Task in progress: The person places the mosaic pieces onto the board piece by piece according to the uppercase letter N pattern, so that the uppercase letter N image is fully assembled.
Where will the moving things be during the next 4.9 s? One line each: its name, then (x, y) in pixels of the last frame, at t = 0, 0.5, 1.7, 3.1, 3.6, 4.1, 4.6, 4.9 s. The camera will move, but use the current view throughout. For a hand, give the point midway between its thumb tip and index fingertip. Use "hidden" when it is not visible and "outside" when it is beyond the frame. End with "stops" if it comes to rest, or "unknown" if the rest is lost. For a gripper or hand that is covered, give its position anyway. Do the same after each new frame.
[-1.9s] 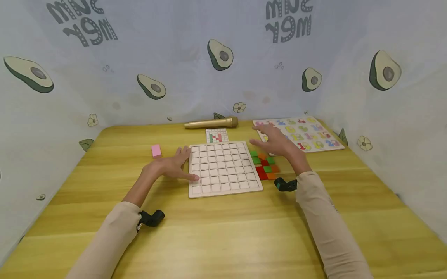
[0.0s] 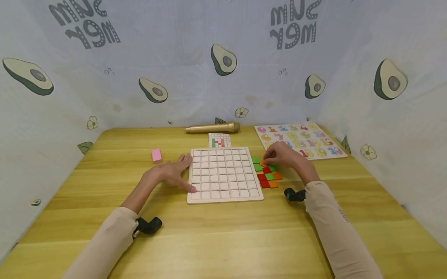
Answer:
orange square tile: (263, 164) (264, 164) (265, 160) (237, 160) (231, 162) stops
right hand: (272, 162) (272, 166) (271, 160) (246, 157) (239, 159) stops

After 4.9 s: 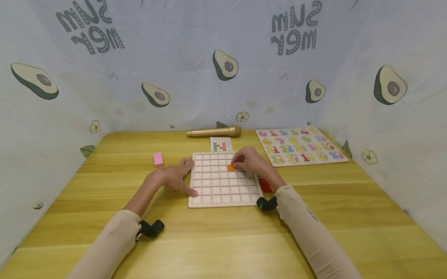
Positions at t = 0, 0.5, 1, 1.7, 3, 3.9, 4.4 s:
orange square tile: (279, 181) (279, 181) (279, 181) (279, 180) (280, 179) (275, 174) (266, 171)
right hand: (240, 166) (264, 168) (279, 176) (287, 182) (289, 184) (282, 173) (274, 169)

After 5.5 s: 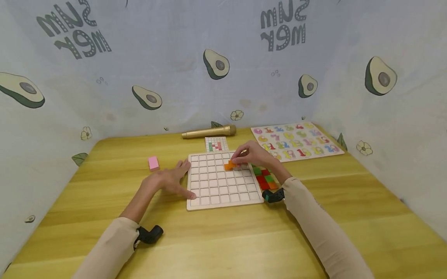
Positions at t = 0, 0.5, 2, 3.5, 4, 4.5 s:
orange square tile: (233, 164) (231, 169) (230, 174) stops
orange square tile: (273, 186) (273, 186) (273, 186) (270, 180) (266, 174) (267, 176)
right hand: (240, 163) (239, 166) (239, 172) (279, 180) (275, 177) (277, 177)

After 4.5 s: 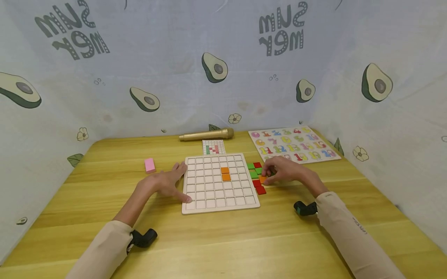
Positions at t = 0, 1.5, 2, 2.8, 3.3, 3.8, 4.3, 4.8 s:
orange square tile: (263, 180) (254, 174) (245, 176) (234, 182) (228, 184) stops
right hand: (273, 182) (263, 173) (253, 176) (241, 179) (237, 182) (236, 185) (236, 186) (251, 173)

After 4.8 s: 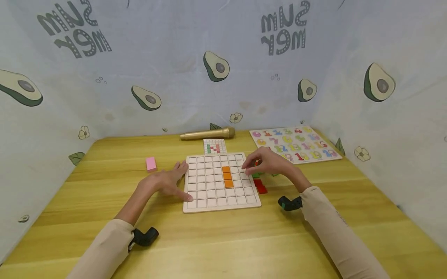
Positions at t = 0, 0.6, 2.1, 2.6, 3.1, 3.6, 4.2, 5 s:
red square tile: (258, 183) (258, 183) (258, 183) (258, 183) (259, 183) (258, 181) (248, 183) (235, 190)
right hand: (252, 172) (268, 177) (268, 183) (268, 184) (267, 183) (266, 180) (256, 181) (244, 187)

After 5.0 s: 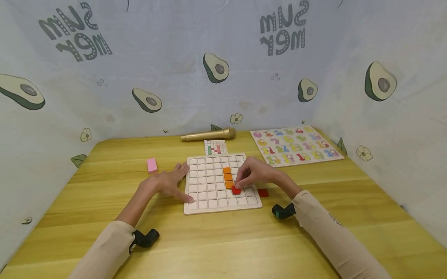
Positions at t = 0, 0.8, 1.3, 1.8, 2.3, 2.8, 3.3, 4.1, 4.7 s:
right hand: (244, 188) (240, 191) (241, 193) (240, 194) (243, 189) (261, 188) (271, 190) stops

